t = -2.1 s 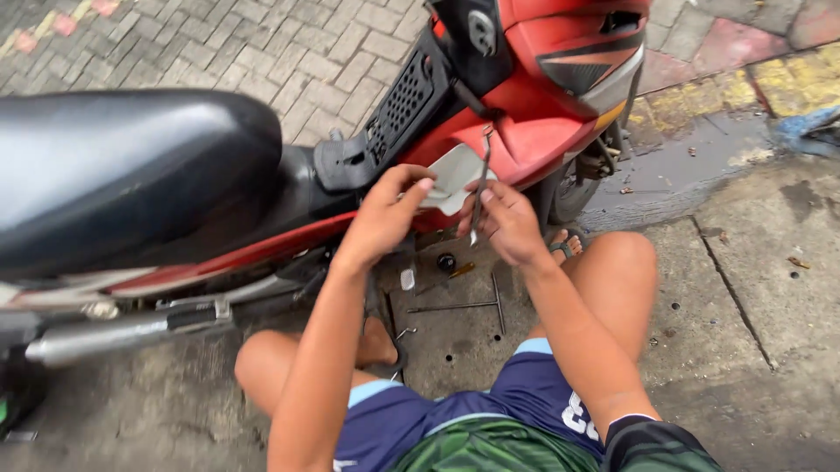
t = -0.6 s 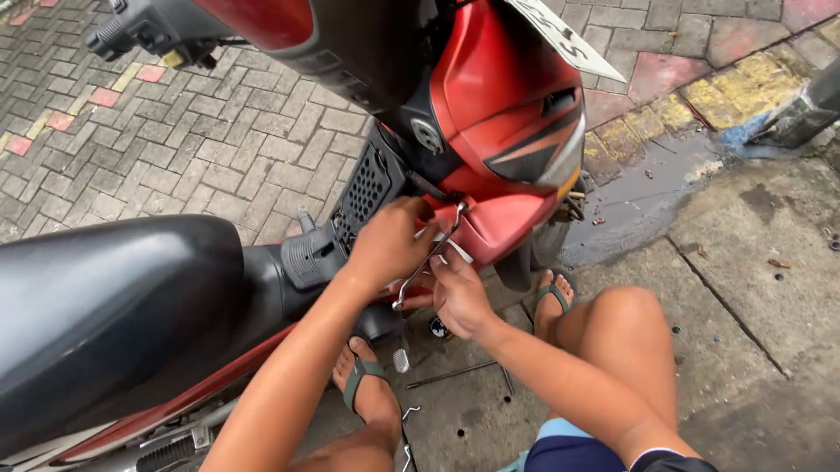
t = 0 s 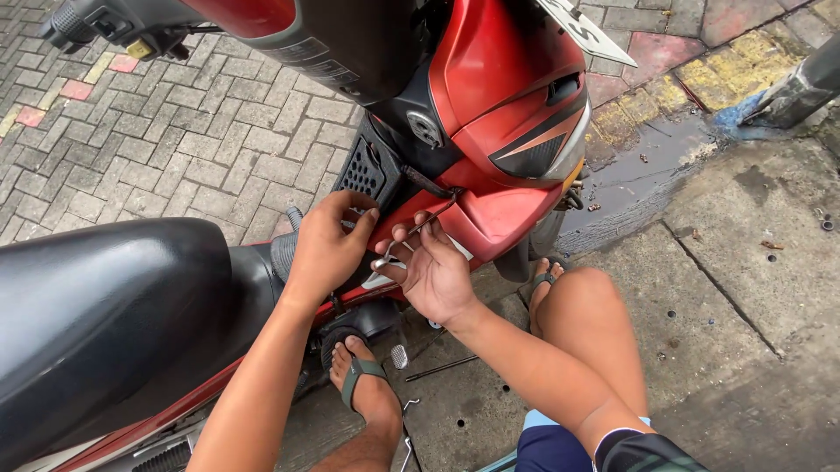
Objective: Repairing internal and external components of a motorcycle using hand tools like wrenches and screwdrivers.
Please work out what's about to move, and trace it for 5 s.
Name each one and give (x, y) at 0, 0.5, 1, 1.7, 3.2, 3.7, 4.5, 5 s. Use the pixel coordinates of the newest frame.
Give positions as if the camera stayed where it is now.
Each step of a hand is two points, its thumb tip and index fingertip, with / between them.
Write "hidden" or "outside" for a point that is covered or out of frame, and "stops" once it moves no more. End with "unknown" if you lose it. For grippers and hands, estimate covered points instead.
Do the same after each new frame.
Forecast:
silver double-ended ring wrench: (412, 232) (421, 255) (427, 275) (408, 264) (417, 223) (408, 224) (422, 235) (424, 210)
left hand: (371, 214)/(373, 206) (413, 249)/(416, 237) (409, 257)/(417, 210) (381, 242)/(360, 202) (373, 268)/(353, 230) (364, 267)/(357, 239) (379, 274)/(374, 256) (370, 282)/(373, 263)
right hand: (424, 226)/(417, 220) (424, 259)/(412, 254) (429, 281)/(411, 273) (425, 293)/(412, 258) (426, 222)/(416, 217) (421, 216)/(412, 213) (423, 238)/(413, 237) (429, 205)/(424, 202)

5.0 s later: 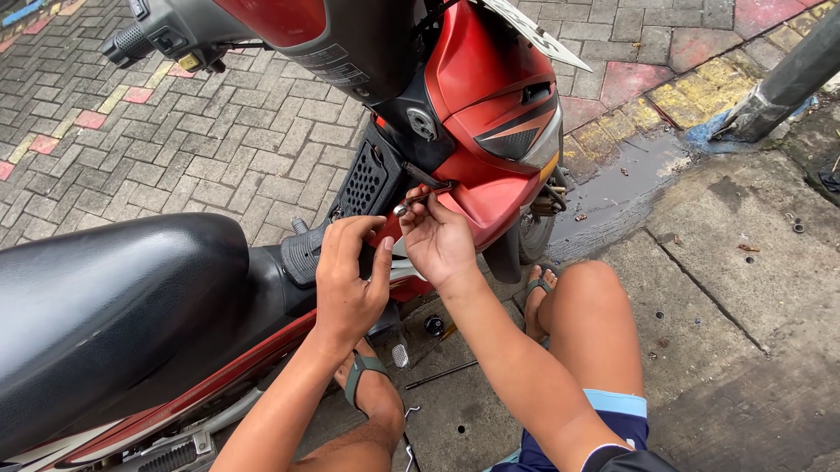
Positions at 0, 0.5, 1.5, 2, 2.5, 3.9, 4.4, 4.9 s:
silver double-ended ring wrench: (424, 197) (413, 208) (428, 195) (414, 191) (414, 218) (485, 192) (468, 189) (447, 181)
left hand: (382, 234)/(384, 217) (386, 237)/(388, 215) (387, 241)/(390, 220) (391, 239)/(394, 213) (384, 248)/(375, 221) (380, 239)/(383, 219) (380, 254)/(379, 232) (394, 262)/(395, 243)
right hand: (428, 193)/(423, 189) (416, 204)/(408, 201) (431, 192)/(428, 188) (423, 189)/(417, 184) (420, 213)/(412, 212) (489, 191)/(481, 191) (470, 185)/(462, 189) (438, 177)/(435, 185)

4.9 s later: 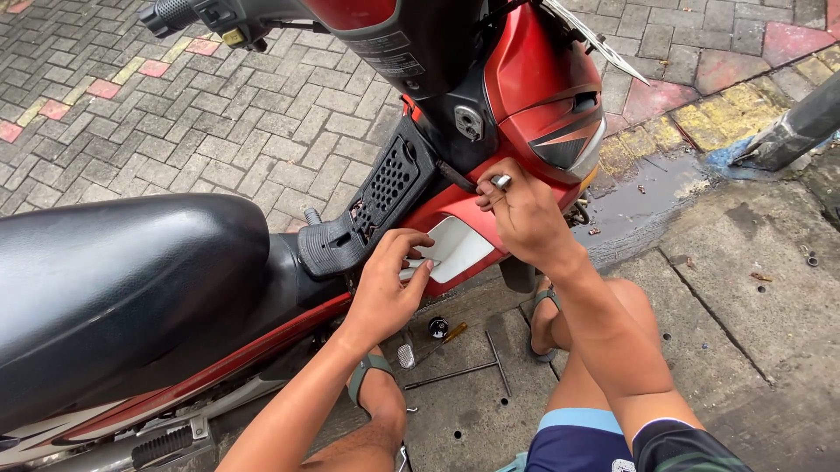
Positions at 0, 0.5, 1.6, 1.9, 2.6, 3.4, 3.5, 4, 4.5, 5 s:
silver double-ended ring wrench: (493, 185) (449, 216) (511, 192) (506, 191) (473, 209) (523, 206) (525, 199) (510, 197) (457, 222) (457, 229)
left hand: (429, 263)/(432, 243) (411, 250)/(413, 226) (399, 249)/(403, 225) (402, 251)/(406, 228) (410, 253)/(416, 233) stops
right hand: (485, 180)/(480, 188) (438, 225)/(431, 218) (513, 188)/(503, 189) (507, 187)/(497, 189) (466, 213)/(459, 214) (533, 207)/(521, 209) (535, 198)/(523, 201) (514, 196)/(502, 199) (443, 230)/(438, 223) (436, 238)/(437, 230)

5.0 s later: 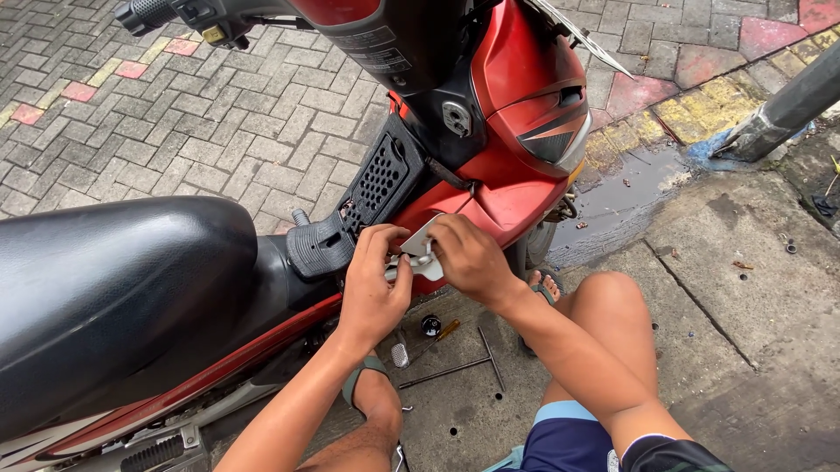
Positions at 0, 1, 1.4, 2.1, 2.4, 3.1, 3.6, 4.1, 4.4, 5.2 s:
silver double-ended ring wrench: (446, 227) (478, 186) (457, 207) (442, 222) (445, 225) (450, 230) (473, 218) (493, 186) (478, 174) (434, 212)
left hand: (402, 255)/(407, 233) (436, 267)/(440, 249) (416, 259)/(423, 241) (400, 256)/(408, 235) (403, 250)/(409, 235) (430, 280)/(423, 272) (458, 275)/(455, 260) (436, 265)/(438, 254) (425, 265)/(428, 251) (402, 258)/(406, 246)
right hand: (425, 237)/(427, 228) (478, 186)/(471, 191) (442, 213)/(439, 210) (420, 245)/(423, 240) (425, 247)/(426, 240) (437, 256)/(427, 247) (465, 235)/(456, 227) (487, 186)/(480, 190) (466, 172)/(464, 174) (420, 219)/(412, 214)

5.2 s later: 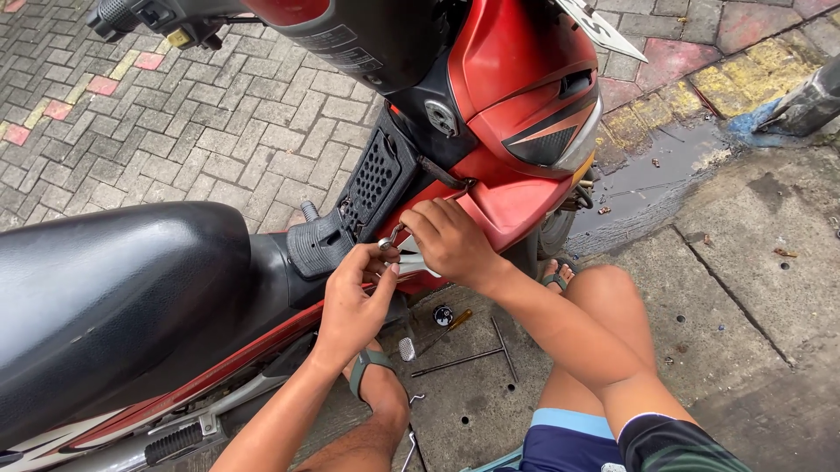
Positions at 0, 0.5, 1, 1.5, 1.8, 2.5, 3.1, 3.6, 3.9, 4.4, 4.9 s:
silver double-ended ring wrench: (425, 215) (430, 223) (433, 229) (443, 231) (454, 224) (440, 193) (427, 223) (432, 226) (434, 225) (444, 230) (477, 202)
left hand: (391, 265)/(395, 252) (382, 267)/(381, 249) (396, 277)/(396, 259) (418, 277)/(419, 262) (418, 279)/(416, 259) (406, 272)/(409, 256) (351, 264)/(355, 240) (377, 263)/(381, 247) (389, 265)/(393, 249) (412, 267)/(415, 257) (408, 265)/(410, 255)
right hand: (410, 224)/(402, 217) (411, 241)/(409, 237) (418, 243)/(406, 240) (422, 244)/(415, 240) (439, 233)/(433, 228) (429, 194)/(425, 189) (407, 233)/(410, 231) (413, 246)/(419, 245) (419, 246)/(417, 243) (426, 251)/(424, 244) (474, 203)/(462, 206)

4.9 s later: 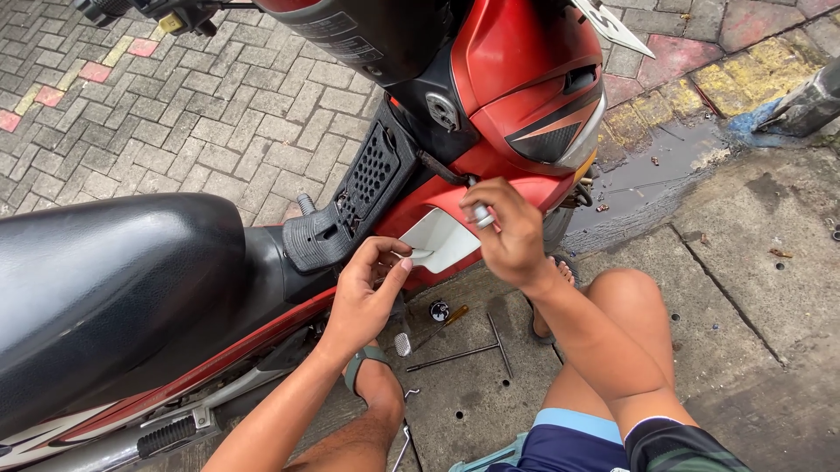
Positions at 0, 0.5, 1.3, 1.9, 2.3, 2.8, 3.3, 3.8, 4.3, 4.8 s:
silver double-ended ring wrench: (478, 201) (476, 173) (426, 212) (430, 222) (432, 227) (458, 213) (490, 183) (486, 182) (472, 190) (432, 212)
left hand: (406, 263)/(408, 253) (403, 264)/(407, 253) (379, 257)/(385, 243) (372, 256)/(380, 242) (376, 258)/(382, 244) (376, 259)/(382, 244) (371, 262)/(377, 247) (365, 264)/(371, 247) (365, 264)/(371, 247) (372, 263)/(379, 248)
right hand: (474, 201)/(462, 204) (474, 170)/(460, 178) (417, 216)/(405, 213) (422, 236)/(412, 235) (421, 243)/(414, 243) (454, 220)/(443, 219) (491, 178)/(478, 184) (485, 177)/(472, 184) (473, 187)/(463, 192) (419, 217)/(410, 214)

